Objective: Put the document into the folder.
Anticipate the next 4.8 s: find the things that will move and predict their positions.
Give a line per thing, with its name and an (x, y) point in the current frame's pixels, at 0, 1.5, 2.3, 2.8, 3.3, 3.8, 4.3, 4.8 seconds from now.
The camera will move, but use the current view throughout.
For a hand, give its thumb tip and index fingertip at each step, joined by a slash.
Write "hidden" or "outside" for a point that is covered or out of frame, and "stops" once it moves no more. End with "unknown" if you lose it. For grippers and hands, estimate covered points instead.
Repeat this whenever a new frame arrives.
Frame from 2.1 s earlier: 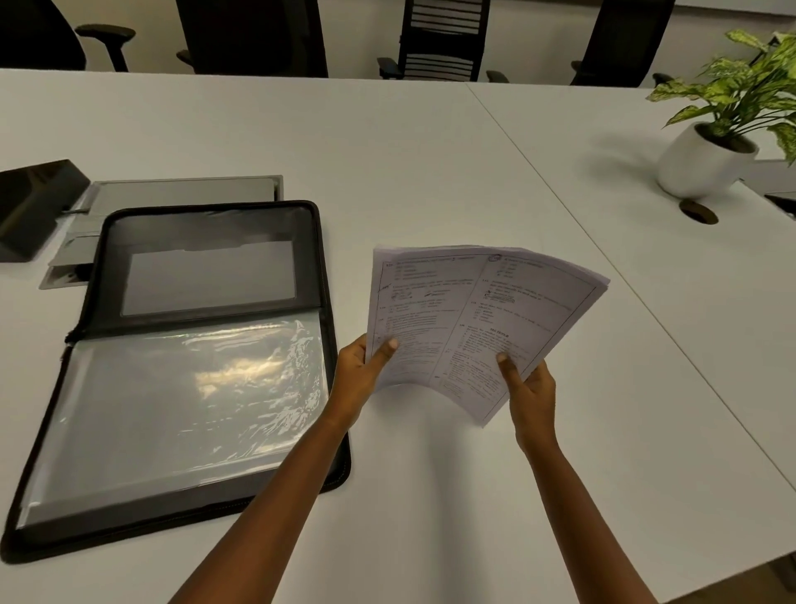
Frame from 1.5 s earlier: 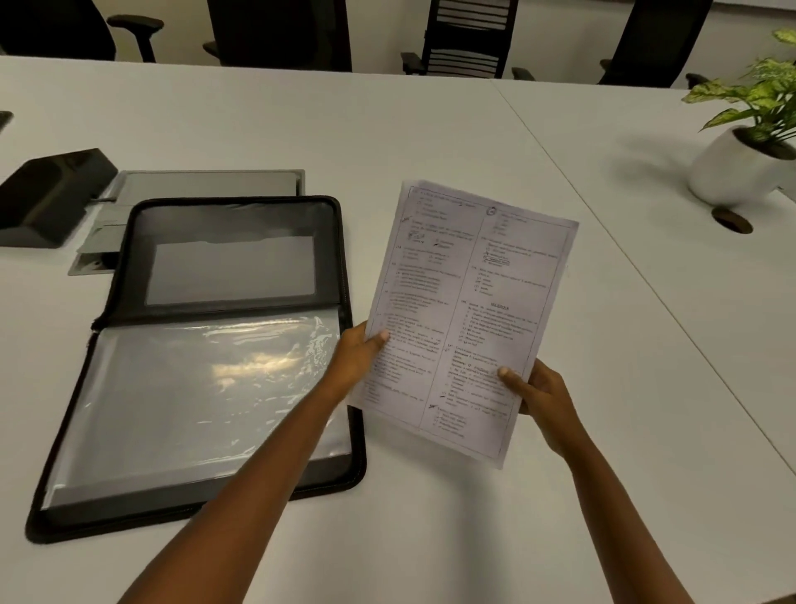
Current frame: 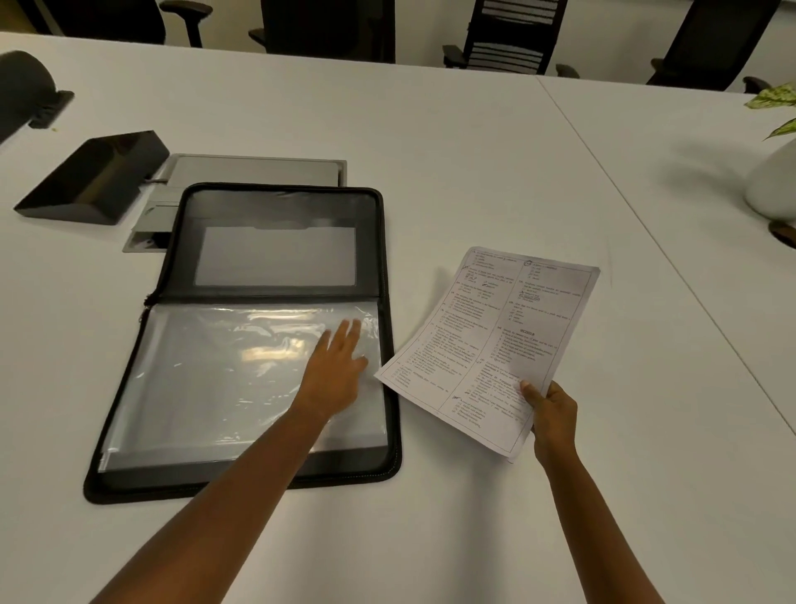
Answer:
printed paper document: (495, 342) (463, 308) (439, 349) (436, 358) (442, 359) (443, 360) (396, 362) (325, 368)
left hand: (362, 365)/(366, 357) (384, 380)/(388, 372) (380, 401)/(388, 393) (383, 410)/(395, 394) (381, 415)/(388, 409) (378, 414)/(384, 409) (376, 409)/(383, 407) (369, 414)/(382, 406)
right hand: (522, 384)/(523, 375) (465, 360)/(475, 355) (433, 386)/(435, 383) (397, 396)/(401, 386) (490, 411)/(487, 408) (541, 379)/(537, 370) (491, 388)/(488, 372) (424, 395)/(425, 380)

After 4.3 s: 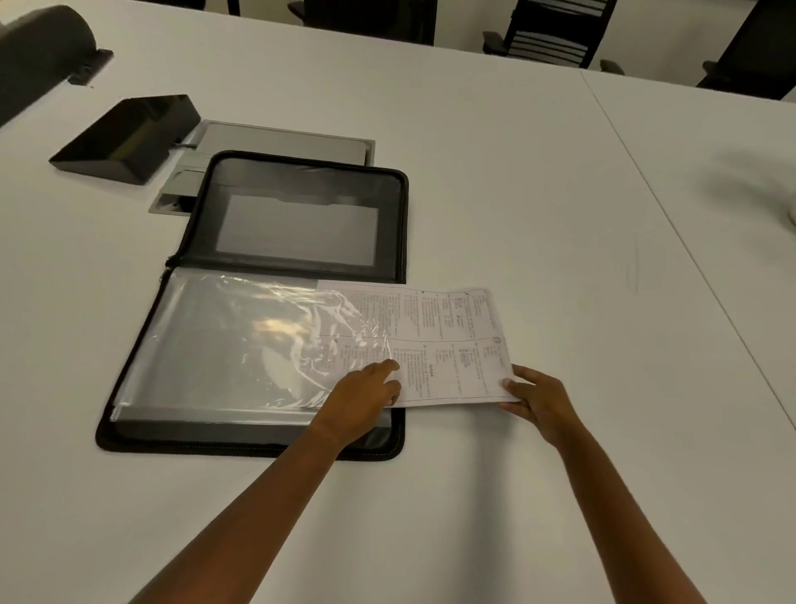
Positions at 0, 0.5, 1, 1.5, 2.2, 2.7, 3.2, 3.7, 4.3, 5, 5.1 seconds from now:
printed paper document: (408, 345) (336, 345) (299, 341) (256, 337) (247, 337) (247, 337) (305, 341) (357, 346) (362, 348) (376, 360) (375, 361)
blue and black zip folder: (280, 291) (280, 291) (280, 291) (280, 291) (280, 291) (284, 293) (312, 300) (332, 306) (332, 306) (311, 332) (310, 335)
left hand: (384, 390)/(390, 389) (376, 394)/(390, 388) (387, 394)/(393, 371) (388, 410)/(387, 391) (254, 364)/(254, 325) (183, 360)/(162, 334) (271, 400)/(222, 370) (273, 349)/(271, 340) (230, 336)/(235, 323) (220, 414)/(221, 407) (222, 387)/(235, 380)
right hand: (501, 381)/(499, 366) (433, 382)/(434, 367) (407, 350)/(404, 355) (374, 330)/(378, 334) (354, 362)/(376, 334) (357, 377)/(376, 349) (392, 372)/(415, 349) (393, 391)/(419, 371) (386, 407)/(413, 377) (430, 404)/(444, 368) (431, 404)/(446, 370)

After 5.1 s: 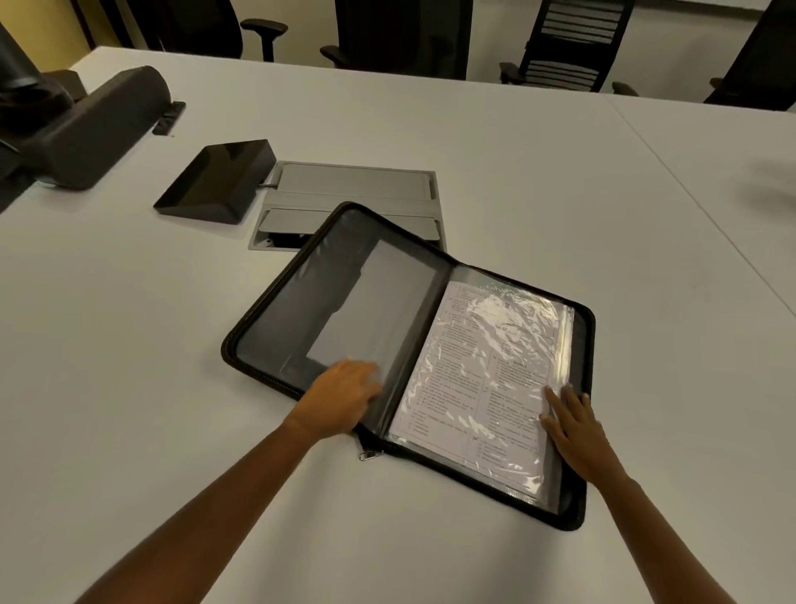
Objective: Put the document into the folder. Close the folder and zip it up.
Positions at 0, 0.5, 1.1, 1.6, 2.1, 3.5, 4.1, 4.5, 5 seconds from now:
printed paper document: (483, 380) (480, 380) (467, 366) (465, 360) (465, 360) hidden hidden hidden hidden
blue and black zip folder: (417, 357) (416, 358) (399, 360) (394, 356) (421, 346) (493, 357) stops
left hand: (354, 411)/(367, 404) (261, 334)/(256, 300) (214, 415)/(211, 382) (212, 384)/(206, 371) (303, 225)/(324, 246) (384, 470)/(387, 458) (383, 460)/(375, 468) stops
right hand: (544, 418)/(552, 385) (546, 429)/(569, 410) (532, 392)/(550, 368) (527, 382)/(544, 359) (542, 341)/(537, 368) (522, 447)/(529, 421) (386, 477)/(407, 483) (387, 500)/(408, 494) (392, 510)/(406, 503)

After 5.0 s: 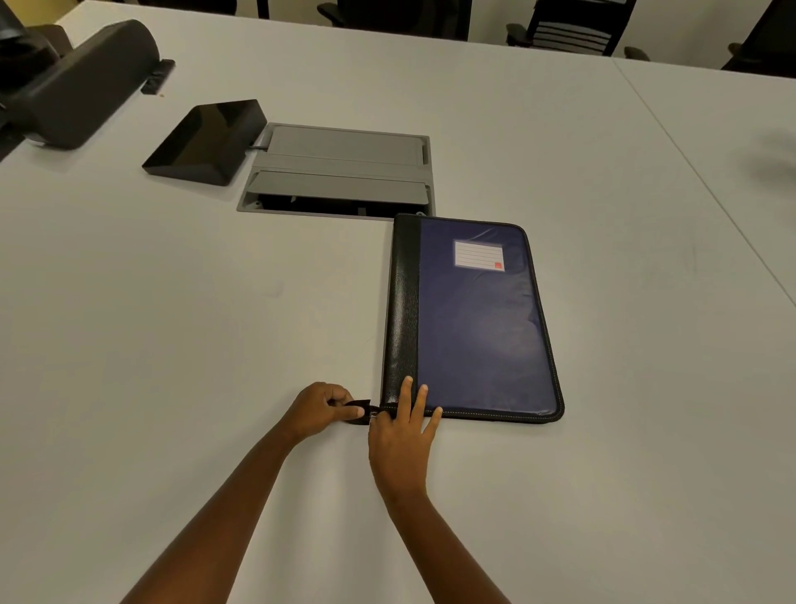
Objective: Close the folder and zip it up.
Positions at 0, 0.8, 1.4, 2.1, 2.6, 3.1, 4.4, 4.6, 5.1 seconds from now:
blue and black zip folder: (469, 315) (470, 316) (471, 317) (471, 316) (469, 316) (468, 316) (436, 314) (430, 315) (427, 316)
left hand: (360, 412)/(351, 419) (355, 408)/(334, 411) (355, 403)/(354, 411) (519, 420)/(517, 372) (530, 407)/(534, 372) (540, 410)/(540, 377) (439, 447)/(462, 418) (443, 455)/(462, 417) (497, 376)/(477, 327)
right hand: (369, 456)/(382, 449) (475, 437)/(477, 446) (560, 422)/(551, 425) (566, 419)/(565, 411) (558, 423)/(562, 420) (564, 392)/(566, 392) (518, 343)/(526, 346) (509, 348)/(514, 349) (509, 354)/(509, 353)

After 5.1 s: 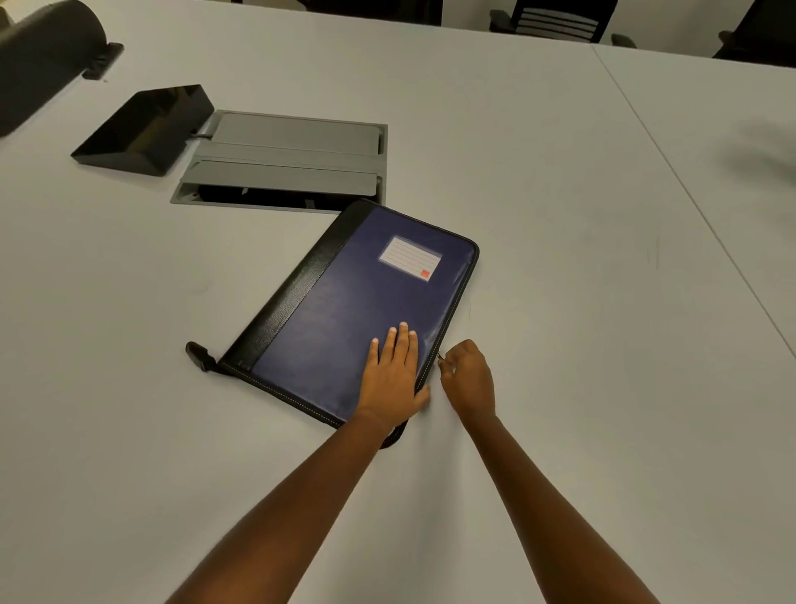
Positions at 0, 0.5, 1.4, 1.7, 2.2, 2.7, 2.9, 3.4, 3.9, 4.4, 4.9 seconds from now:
blue and black zip folder: (358, 315) (336, 315) (313, 325) (302, 333) (298, 337) stops
left hand: (430, 380)/(411, 328) (376, 388)/(380, 343) (349, 378)/(354, 335) (400, 382)/(404, 340) (380, 392)/(407, 362) (372, 404)/(403, 374) (376, 399)/(405, 375) (358, 302)/(353, 267) (352, 302)/(338, 251) stops
right hand: (445, 357)/(448, 355) (427, 348)/(435, 343) (445, 355)/(450, 346) (420, 394)/(422, 392) (451, 393)/(456, 398) (447, 332)/(454, 334) (442, 307)/(450, 307) (437, 309)/(441, 308) (437, 299)/(443, 301) (426, 256)/(433, 263) (426, 279)/(430, 274)

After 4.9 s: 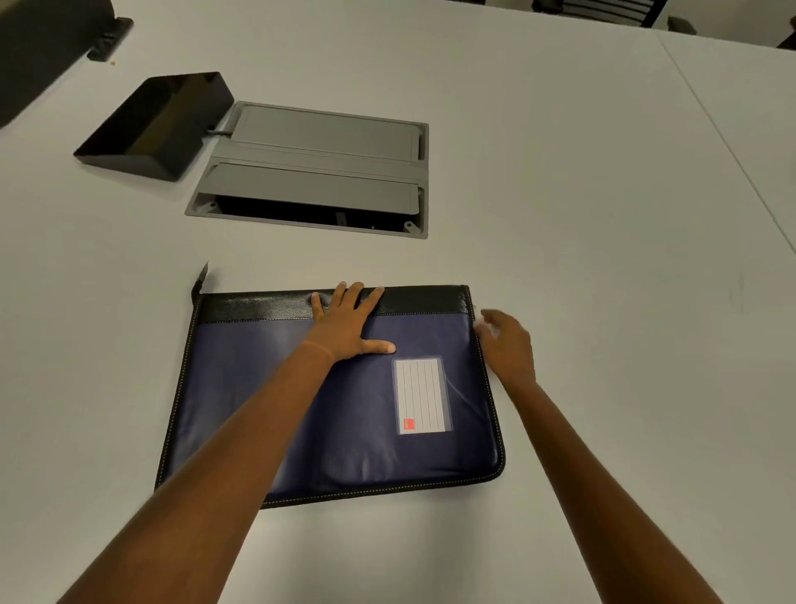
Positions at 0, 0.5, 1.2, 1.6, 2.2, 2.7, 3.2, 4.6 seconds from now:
blue and black zip folder: (332, 390) (332, 397) (343, 397) (345, 404) (399, 413) (404, 406) (371, 363) (368, 368)
left hand: (392, 344)/(380, 283) (319, 326)/(304, 283) (305, 350)/(274, 314) (306, 357)/(271, 326) (322, 409)/(285, 389) (314, 408)/(305, 396) (284, 378)/(279, 373) (360, 411)/(342, 361)
right hand: (479, 322)/(483, 313) (501, 458)/(502, 456) (528, 373)/(526, 366) (448, 415)/(484, 402) (481, 398)/(513, 381) (492, 418)/(501, 409) (454, 362)/(466, 353) (375, 417)/(401, 374)

